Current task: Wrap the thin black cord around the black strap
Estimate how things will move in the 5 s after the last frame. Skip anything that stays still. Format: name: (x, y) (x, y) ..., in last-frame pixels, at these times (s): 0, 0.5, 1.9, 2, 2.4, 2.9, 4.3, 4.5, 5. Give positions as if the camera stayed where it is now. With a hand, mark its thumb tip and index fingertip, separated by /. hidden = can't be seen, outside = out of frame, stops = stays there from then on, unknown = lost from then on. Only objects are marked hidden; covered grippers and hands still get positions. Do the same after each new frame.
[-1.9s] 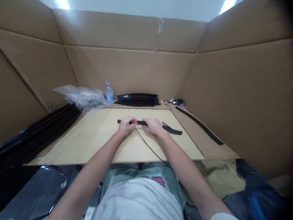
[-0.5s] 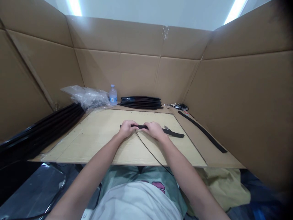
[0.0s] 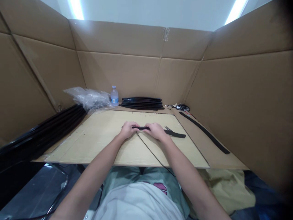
thin black cord: (151, 152) (151, 152) (150, 151) (150, 151) (141, 151) (141, 154) (149, 157) (148, 158) (147, 156)
left hand: (140, 130)/(140, 128) (140, 130)/(140, 128) (138, 127)/(140, 126) (137, 127)/(140, 126) (124, 117)/(126, 115) (133, 123)/(133, 122) (137, 128)/(141, 127) stops

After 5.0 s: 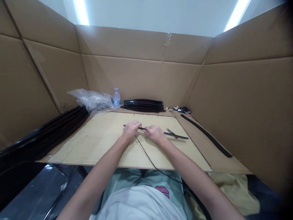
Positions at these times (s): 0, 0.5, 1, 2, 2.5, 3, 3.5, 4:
black strap: (156, 131) (155, 130) (155, 129) (153, 129) (152, 131) (159, 167) (167, 170) (168, 156)
thin black cord: (149, 158) (148, 158) (143, 156) (150, 158) (156, 155) (149, 166) (156, 167) (150, 166)
left hand: (140, 128)/(142, 129) (141, 126)/(142, 127) (133, 121)/(134, 121) (140, 130)/(139, 130) (141, 131)/(143, 126) (148, 163)/(151, 165) (154, 162)/(155, 168) (144, 160)/(152, 159)
right hand: (144, 131)/(147, 130) (145, 132)/(142, 128) (146, 131)/(144, 127) (147, 130)/(144, 126) (148, 132)/(144, 129) (158, 170)/(157, 167) (164, 175)/(162, 169) (159, 155)/(159, 151)

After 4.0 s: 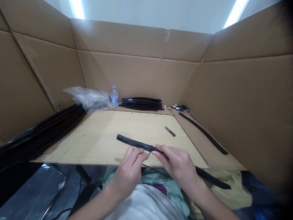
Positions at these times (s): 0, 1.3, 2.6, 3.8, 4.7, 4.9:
black strap: (166, 155) (166, 166) (173, 192) (161, 172) (162, 174) (162, 174)
thin black cord: (147, 165) (143, 156) (156, 192) (146, 151) (145, 156) (145, 157)
left hand: (142, 159)/(150, 158) (139, 152)/(139, 155) (153, 188)/(154, 193) (157, 152)/(153, 156) (153, 158)/(151, 155) (152, 158)/(150, 157)
right hand: (157, 154)/(156, 150) (158, 168)/(153, 162) (171, 193)/(168, 198) (161, 155)/(161, 145) (154, 161)/(162, 152) (155, 161)/(162, 154)

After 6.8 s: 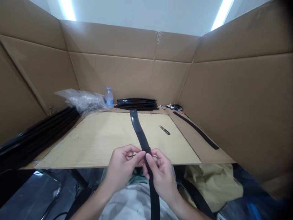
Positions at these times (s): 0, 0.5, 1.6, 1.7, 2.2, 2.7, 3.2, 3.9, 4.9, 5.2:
black strap: (151, 171) (150, 153) (143, 165) (141, 166) (140, 161) (141, 162) (145, 163) (143, 169) (144, 172) (149, 174)
thin black cord: (133, 155) (138, 145) (125, 151) (124, 151) (122, 149) (126, 148) (130, 150) (127, 156) (129, 157) (130, 162)
left hand: (146, 153)/(144, 157) (137, 146)/(138, 150) (135, 153)/(129, 154) (135, 151)/(128, 153) (132, 146)/(126, 151) (135, 149)/(128, 148) (136, 150)/(129, 154) (142, 168)/(134, 158) (143, 168)/(132, 159) (143, 166)/(133, 165)
right hand: (147, 155)/(145, 160) (144, 148)/(141, 148) (142, 177)/(141, 173) (140, 175)/(140, 172) (143, 161)/(139, 173) (142, 163)/(143, 166) (142, 168)/(151, 168) (143, 176)/(142, 175) (143, 172)/(140, 168) (143, 179)/(153, 172)

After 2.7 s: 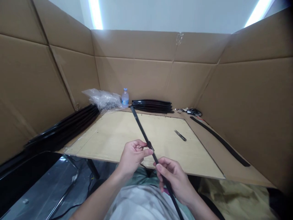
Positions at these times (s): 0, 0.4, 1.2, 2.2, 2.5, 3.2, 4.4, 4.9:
black strap: (157, 164) (162, 166) (160, 171) (162, 175) (167, 177) (164, 175) (168, 175) (172, 174)
thin black cord: (143, 147) (147, 150) (144, 156) (147, 156) (148, 161) (148, 161) (150, 158) (155, 160)
left hand: (153, 150)/(145, 147) (154, 151)/(146, 153) (161, 170)/(151, 158) (161, 170)/(150, 159) (162, 168)/(152, 165) (164, 186)/(151, 163) (164, 169)/(160, 161) (165, 163)/(157, 163)
right hand: (158, 165)/(158, 169) (158, 170)/(168, 171) (161, 179)/(159, 177) (161, 174)/(158, 170) (161, 181)/(171, 177) (164, 185)/(158, 167) (161, 175)/(166, 172) (169, 157)/(166, 167)

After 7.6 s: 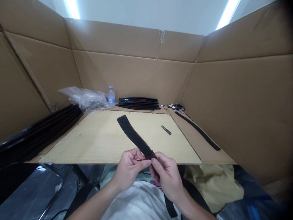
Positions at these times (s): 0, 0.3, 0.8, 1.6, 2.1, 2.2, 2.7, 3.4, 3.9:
black strap: (158, 170) (159, 171) (160, 172) (152, 160) (147, 165) (147, 165) (151, 169) stops
thin black cord: (140, 160) (141, 162) (141, 162) (138, 149) (132, 154) (132, 155) (134, 158) (138, 157) (138, 156)
left hand: (151, 161)/(143, 164) (153, 162)/(145, 164) (153, 163)/(146, 165) (141, 150)/(134, 155) (146, 161)/(138, 154) (147, 163)/(139, 155) (147, 162)/(138, 161) (148, 157)/(140, 161) (148, 155)/(141, 159)
right hand: (151, 159)/(149, 165) (152, 159)/(151, 168) (153, 161)/(154, 170) (153, 154)/(151, 171) (147, 167)/(143, 166) (147, 169)/(145, 169) (146, 171)/(154, 171) (152, 152)/(148, 167) (153, 151)/(145, 168)

